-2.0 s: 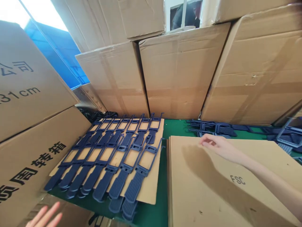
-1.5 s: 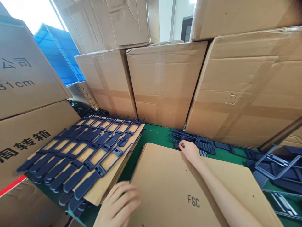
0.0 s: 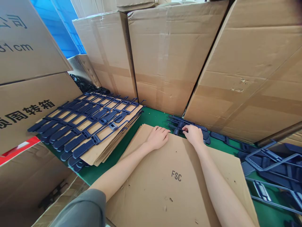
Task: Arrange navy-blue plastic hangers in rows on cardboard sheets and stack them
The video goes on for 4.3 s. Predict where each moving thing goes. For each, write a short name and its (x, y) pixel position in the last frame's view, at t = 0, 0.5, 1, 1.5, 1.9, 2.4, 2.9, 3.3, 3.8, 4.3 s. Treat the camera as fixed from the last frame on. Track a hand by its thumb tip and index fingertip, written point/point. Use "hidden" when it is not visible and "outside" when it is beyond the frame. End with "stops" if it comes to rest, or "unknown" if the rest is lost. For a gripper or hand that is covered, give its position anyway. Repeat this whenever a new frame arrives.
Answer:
navy-blue plastic hanger: hidden (188, 121) (181, 131) (142, 142) (137, 144) stops
navy-blue plastic hanger: hidden (190, 120) (186, 125) (204, 127) (204, 134) (195, 138) (167, 138) (146, 161) (106, 173) (113, 191)
left hand: (168, 135)/(170, 133) (166, 134)/(170, 122) (177, 131)/(177, 126) (139, 139)/(143, 135) (133, 154)/(137, 142) (134, 155)/(143, 142) (147, 158)/(133, 134) (147, 166)/(142, 143) (104, 186)/(99, 161) (115, 200)/(109, 177)
right hand: (185, 131)/(183, 131) (193, 121)/(190, 119) (183, 119)/(183, 118) (199, 121)/(196, 119) (197, 126)/(194, 123) (188, 128)/(184, 124) (166, 128)/(167, 123) (144, 147)/(145, 141) (150, 145)/(149, 144) (146, 157)/(145, 156)

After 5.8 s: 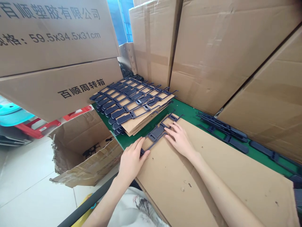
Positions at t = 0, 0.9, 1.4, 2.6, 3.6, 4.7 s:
navy-blue plastic hanger: hidden (225, 124) (231, 123) (191, 142) (197, 144) (176, 133)
left hand: (147, 150)/(145, 139) (168, 146)/(167, 132) (169, 145)/(167, 131) (170, 144)/(167, 131) stops
right hand: (167, 135)/(164, 129) (204, 122)/(205, 117) (232, 123)/(229, 123) (199, 133)/(197, 130) (206, 133)/(203, 130) (187, 130)/(182, 125)

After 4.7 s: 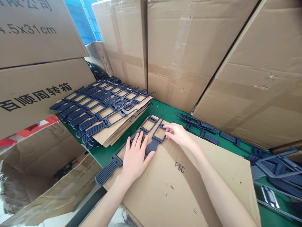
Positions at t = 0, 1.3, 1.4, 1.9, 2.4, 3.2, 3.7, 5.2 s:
navy-blue plastic hanger: hidden (202, 129) (202, 129) (203, 129) (202, 122) (139, 178) (138, 175) (138, 170)
right hand: (167, 133)/(162, 128) (200, 123)/(199, 124) (197, 128)/(196, 127) (203, 130)/(200, 127) (201, 116)/(202, 109) (164, 142)/(158, 136) (163, 155)/(156, 151) (166, 143)/(163, 139)

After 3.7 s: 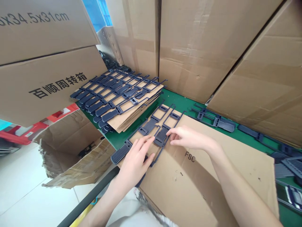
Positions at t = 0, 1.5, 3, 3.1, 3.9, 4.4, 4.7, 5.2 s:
navy-blue plastic hanger: (149, 158) (148, 153) (147, 148) (149, 150) stops
navy-blue plastic hanger: (215, 121) (215, 121) (215, 121) (215, 121) (218, 116) (214, 105) (211, 110) (207, 116)
left hand: (153, 153)/(157, 139) (153, 158)/(160, 150) (152, 152)/(156, 135) (153, 152)/(155, 134) (161, 152)/(172, 136) (160, 125)/(157, 131) (154, 130)/(147, 129) (157, 119)/(160, 127)
right hand: (172, 143)/(165, 138) (176, 131)/(173, 127) (173, 130)/(169, 125) (183, 124)/(180, 120) (218, 118)/(218, 117) (215, 103)/(219, 100) (210, 105)/(213, 107) (208, 104)/(206, 114)

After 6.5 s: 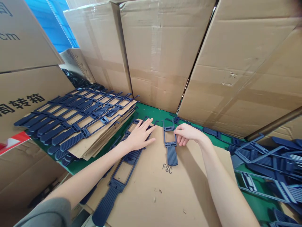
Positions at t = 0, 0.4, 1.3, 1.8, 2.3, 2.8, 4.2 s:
navy-blue plastic hanger: (170, 143) (167, 146) (159, 143) stops
navy-blue plastic hanger: (186, 124) (186, 124) (186, 124) (186, 124) (184, 125) (189, 117) (166, 130)
right hand: (173, 134)/(174, 137) (172, 138)/(173, 142) (163, 140)/(168, 143) (184, 130)/(184, 125) (184, 126)/(184, 126) (192, 115)/(192, 117) (171, 121)/(169, 130)

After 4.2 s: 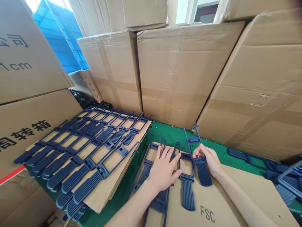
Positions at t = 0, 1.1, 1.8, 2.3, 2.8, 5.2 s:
navy-blue plastic hanger: (198, 157) (196, 154) (199, 172) (199, 186) stops
large taped cardboard box: (182, 77) (182, 77) (182, 77) (182, 77) (176, 82) (178, 73)
left hand: (183, 171)/(182, 155) (183, 170)/(182, 154) (183, 171)/(182, 155) (152, 114)/(154, 108) unknown
right hand: (199, 144)/(197, 155) (198, 147)/(193, 143) (193, 156)/(187, 160) (195, 163)/(193, 162) (185, 122)/(192, 114) (182, 125)/(194, 117)

